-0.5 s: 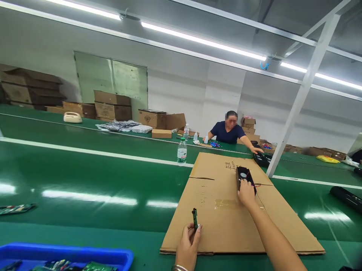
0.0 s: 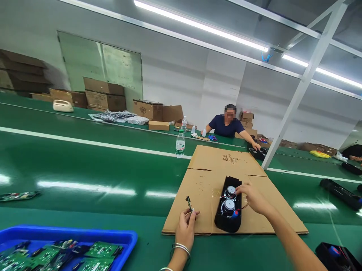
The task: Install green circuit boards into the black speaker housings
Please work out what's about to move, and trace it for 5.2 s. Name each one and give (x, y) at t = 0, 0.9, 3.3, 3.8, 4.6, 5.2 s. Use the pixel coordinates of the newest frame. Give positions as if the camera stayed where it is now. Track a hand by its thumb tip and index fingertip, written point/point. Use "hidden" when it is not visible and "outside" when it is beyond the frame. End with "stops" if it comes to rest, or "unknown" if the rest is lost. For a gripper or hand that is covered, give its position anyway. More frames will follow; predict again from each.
black speaker housing: (230, 204) outside stops
green circuit board: (189, 204) outside outside outside outside outside
left hand: (194, 210)/(193, 211) outside/(173, 268) outside outside outside outside
right hand: (244, 200)/(234, 199) outside outside outside outside outside

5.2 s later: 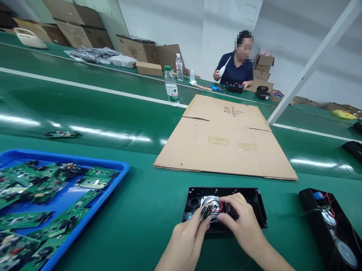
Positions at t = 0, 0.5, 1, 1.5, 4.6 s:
green circuit board: (62, 135) (62, 135) (62, 135) (62, 135) (89, 134)
left hand: (209, 216)/(217, 212) (213, 213)/(212, 221) (213, 216)/(215, 223) (211, 217)/(216, 218) (104, 136)/(103, 135)
right hand: (219, 211)/(218, 204) (223, 216)/(218, 218) (222, 217)/(217, 224) (220, 220)/(215, 222) (236, 182)/(238, 172)

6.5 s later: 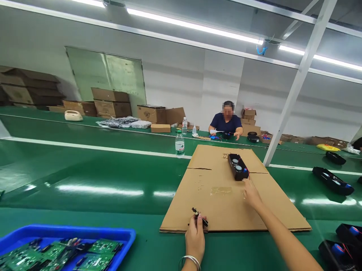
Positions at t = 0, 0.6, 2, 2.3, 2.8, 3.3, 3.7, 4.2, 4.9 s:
black speaker housing: (238, 166) (229, 207) outside stops
green circuit board: (199, 218) (194, 218) outside outside outside outside outside outside outside
left hand: (201, 215)/(203, 217) (192, 213)/(195, 213) outside outside outside outside outside unknown
right hand: (245, 190)/(242, 182) (245, 194)/(233, 190) outside outside outside outside outside outside outside

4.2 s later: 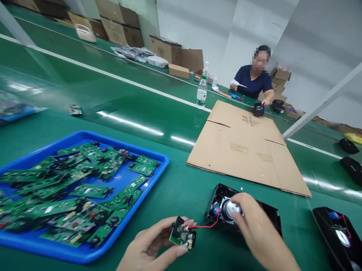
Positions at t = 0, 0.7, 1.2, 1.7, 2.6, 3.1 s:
green circuit board: (206, 220) (232, 212) (229, 216) (232, 219) (229, 214) (232, 216)
right hand: (232, 214)/(229, 212) (245, 211)/(239, 213) (240, 217)/(235, 226) (239, 219)/(234, 219) (246, 214)/(243, 218) (242, 214)/(238, 220)

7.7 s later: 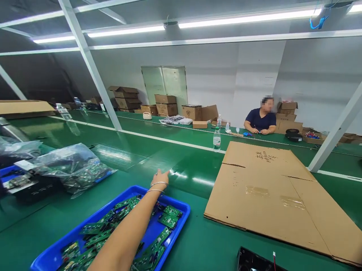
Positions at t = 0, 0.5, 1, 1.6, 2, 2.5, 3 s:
green circuit board: hidden (171, 173) (214, 268) outside outside outside outside
left hand: (174, 177)/(172, 173) (179, 173)/(177, 170) outside/(217, 259) outside outside/(220, 265) outside outside

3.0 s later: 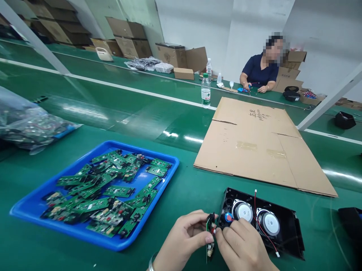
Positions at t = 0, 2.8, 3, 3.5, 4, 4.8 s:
green circuit board: (210, 235) (247, 225) (243, 225) (241, 219) (246, 223) (250, 228)
left hand: (222, 237)/(219, 229) (245, 230)/(252, 221) (245, 229)/(252, 223) (244, 226)/(241, 219) (250, 226)/(246, 221) (251, 233)/(260, 223)
right hand: (222, 230)/(217, 235) (258, 224)/(251, 221) (259, 225)/(252, 223) (267, 220)/(262, 215) (262, 229)/(256, 232) (261, 231)/(256, 233)

